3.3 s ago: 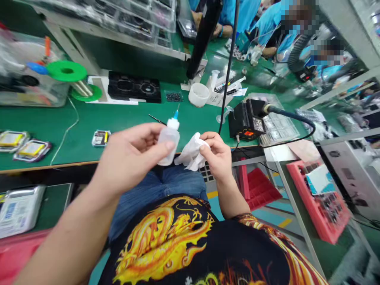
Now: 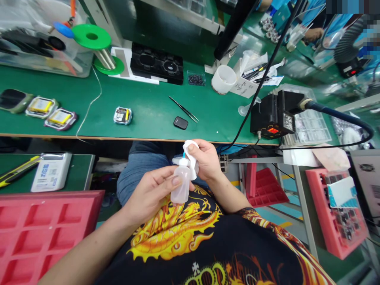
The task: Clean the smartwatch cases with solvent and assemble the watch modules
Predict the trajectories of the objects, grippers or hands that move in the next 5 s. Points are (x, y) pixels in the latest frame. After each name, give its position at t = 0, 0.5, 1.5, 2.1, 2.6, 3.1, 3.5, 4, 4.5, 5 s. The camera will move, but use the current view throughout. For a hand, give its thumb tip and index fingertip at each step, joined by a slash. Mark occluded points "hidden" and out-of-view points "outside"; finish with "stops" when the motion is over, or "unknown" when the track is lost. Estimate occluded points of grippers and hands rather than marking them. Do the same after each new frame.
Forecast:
translucent solvent bottle with blue nozzle: (181, 181) (181, 183) (182, 182) (181, 182) (154, 114) (160, 106) stops
white cleaning cloth: (191, 159) (189, 158) (189, 158) (189, 158) (188, 162) (188, 163) (186, 163) (183, 164) (180, 168) (165, 164)
light blue smartwatch case with yellow battery: (122, 116) (122, 116) (122, 116) (122, 116) (122, 116) (122, 116) (122, 116) (119, 118) (142, 152) (159, 166)
left hand: (182, 179)/(190, 180) (182, 178)/(192, 185) (183, 177)/(192, 184) (183, 178)/(191, 186) (162, 123)/(151, 109) (169, 115)/(158, 107) (117, 115)/(113, 96) (130, 129)/(124, 114) (147, 162)/(148, 141) (165, 175)/(165, 156)
right hand: (187, 145)/(187, 148) (184, 146)/(184, 149) (185, 146)/(186, 150) (184, 146)/(186, 150) (188, 146)/(189, 150) (188, 147)/(189, 150) (187, 146)/(188, 149) (183, 149)/(185, 152) (175, 158)/(177, 160) (166, 166)/(164, 166)

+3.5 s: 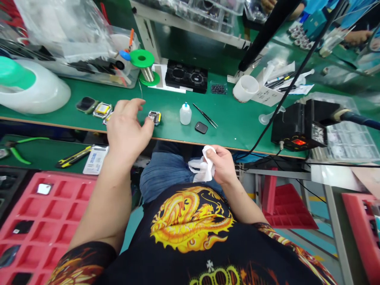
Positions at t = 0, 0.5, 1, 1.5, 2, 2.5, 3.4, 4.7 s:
white cleaning cloth: (204, 165) (201, 166) (198, 168) (185, 164) stops
light blue smartwatch case with yellow battery: (154, 118) (153, 121) (168, 150) (180, 165) stops
left hand: (153, 119)/(152, 103) (159, 130)/(156, 118) (171, 160)/(173, 142) (184, 174)/(185, 157) stops
right hand: (206, 149)/(206, 152) (202, 151)/(203, 155) (195, 159)/(196, 161) (186, 165)/(184, 166) (187, 165)/(183, 164) (186, 166)/(182, 165) (187, 164)/(185, 164) (185, 166)/(181, 166)

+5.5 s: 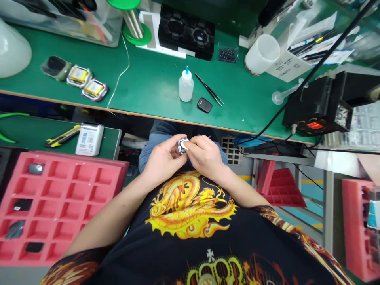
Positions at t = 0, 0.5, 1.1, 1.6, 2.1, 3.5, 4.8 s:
white cleaning cloth: (185, 144) (186, 144) (204, 152) (204, 152) (202, 153) (187, 156) (183, 163)
light blue smartwatch case with yellow battery: (182, 146) (183, 146) (181, 148) (181, 151) (168, 134) (159, 97) (159, 97)
blue-gray smartwatch case with yellow battery: (15, 230) (15, 230) (15, 230) (15, 230) (15, 230) hidden (150, 152)
left hand: (189, 155)/(188, 138) (188, 155)/(188, 139) (188, 160)/(185, 139) (189, 163)/(188, 141) (177, 146)/(172, 122) unknown
right hand: (187, 148)/(183, 147) (189, 147)/(185, 147) (207, 138)/(203, 142) (204, 136)/(203, 144) (204, 136)/(204, 145) (184, 143)/(186, 142) (178, 157)/(175, 158)

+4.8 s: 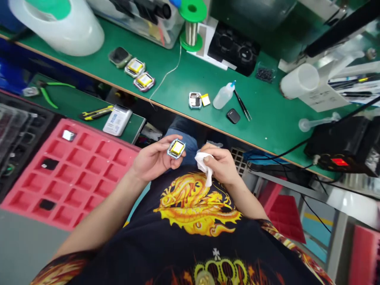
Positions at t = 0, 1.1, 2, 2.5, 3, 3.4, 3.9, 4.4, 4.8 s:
blue-gray smartwatch case with yellow battery: (176, 148) (182, 156) (186, 160) (187, 160) (186, 161) (186, 161) (186, 157) (186, 160) (190, 163)
left hand: (171, 145)/(181, 139) (190, 164)/(190, 147) (190, 171)/(196, 150) (190, 165)/(194, 152) (185, 144)/(196, 150) (183, 170)/(190, 155) (185, 159)/(191, 151) (185, 157)/(193, 158) (190, 163)/(197, 161)
right hand: (202, 160)/(198, 159) (206, 152)/(201, 157) (194, 160)/(191, 160) (196, 159)/(192, 161) (193, 164)/(189, 163) (196, 157)/(193, 158) (195, 162)/(191, 161) (193, 168)/(188, 166) (194, 167)/(190, 167)

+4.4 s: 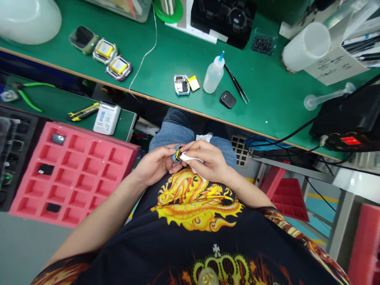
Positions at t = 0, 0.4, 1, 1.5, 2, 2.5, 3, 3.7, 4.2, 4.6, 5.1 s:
white cleaning cloth: (191, 160) (192, 161) (200, 160) (192, 154) (191, 150) (193, 149) (191, 149) (190, 150) (191, 149) (191, 150) (205, 154)
blue-gray smartwatch case with yellow battery: (177, 154) (181, 157) (183, 156) (181, 154) (186, 151) stops
left hand: (177, 151)/(186, 151) (184, 157)/(191, 154) (184, 156)/(193, 154) (180, 154)/(190, 146) (187, 155)/(191, 142) (188, 157)/(192, 142) (187, 155)/(191, 142) (187, 155)/(191, 143) (187, 156)/(190, 143) (188, 155)/(190, 142) (184, 156)/(190, 142)
right hand: (187, 161)/(181, 161) (188, 161)/(183, 161) (194, 157)/(190, 156) (192, 155)/(185, 154) (191, 155)/(186, 155) (193, 155)/(188, 153) (191, 156)/(188, 154) (191, 154)/(188, 154) (192, 154)/(188, 154) (192, 153)/(187, 154) (200, 150)/(195, 148)

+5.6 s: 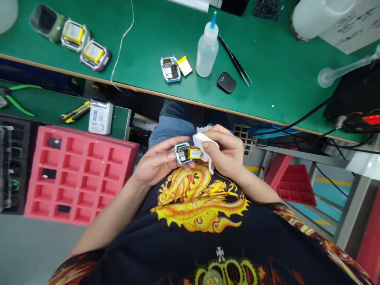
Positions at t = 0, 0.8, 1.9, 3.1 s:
white cleaning cloth: (205, 146) (201, 135) (201, 135) (202, 142)
right hand: (201, 143)/(196, 140) (192, 153)/(185, 148) (191, 151)/(185, 152) (201, 138)/(194, 136)

